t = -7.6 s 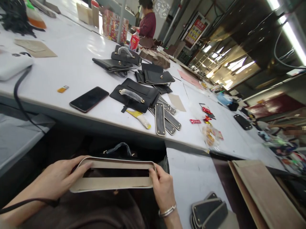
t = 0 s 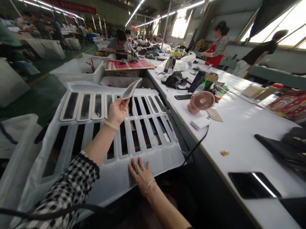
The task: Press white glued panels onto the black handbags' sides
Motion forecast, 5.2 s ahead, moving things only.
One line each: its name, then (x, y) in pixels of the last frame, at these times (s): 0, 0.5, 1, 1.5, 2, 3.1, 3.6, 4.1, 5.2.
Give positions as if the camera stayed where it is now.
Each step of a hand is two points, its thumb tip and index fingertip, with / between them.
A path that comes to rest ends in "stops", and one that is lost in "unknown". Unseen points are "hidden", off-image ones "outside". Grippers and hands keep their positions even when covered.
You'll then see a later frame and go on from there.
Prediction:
white-edged panel with black divider: (131, 88) (228, 176) hidden hidden hidden outside outside outside hidden
left hand: (122, 99)/(122, 99) (192, 212)/(210, 210) unknown
right hand: (135, 180)/(127, 167) (239, 181)/(234, 164) unknown

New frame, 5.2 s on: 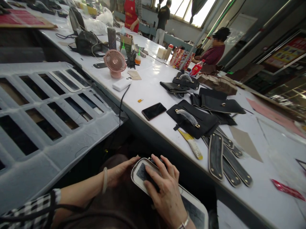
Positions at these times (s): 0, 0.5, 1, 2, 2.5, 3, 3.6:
black handbag with cream lining: (146, 200) (143, 200) (141, 201) (165, 178) (167, 177) (168, 177) (170, 176)
left hand: (139, 157)/(146, 165) (136, 159)/(146, 173) (137, 160)/(145, 170) (136, 161)/(142, 170) (137, 162)/(144, 166) unknown
right hand: (150, 179)/(145, 168) (146, 178)/(142, 168) (147, 179)/(142, 171) (139, 170)/(139, 171) (142, 173)/(138, 173) (143, 173)/(138, 172) (148, 172)/(142, 166)

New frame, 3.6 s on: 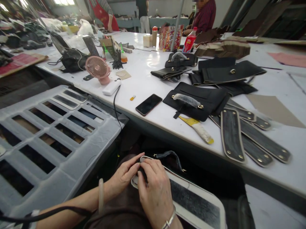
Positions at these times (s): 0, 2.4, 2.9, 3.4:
black handbag with cream lining: (173, 170) (176, 176) (171, 174) (169, 171)
white-edged panel with black divider: (178, 195) (169, 192) (165, 189) (163, 185)
left hand: (140, 165)/(145, 154) outside outside outside

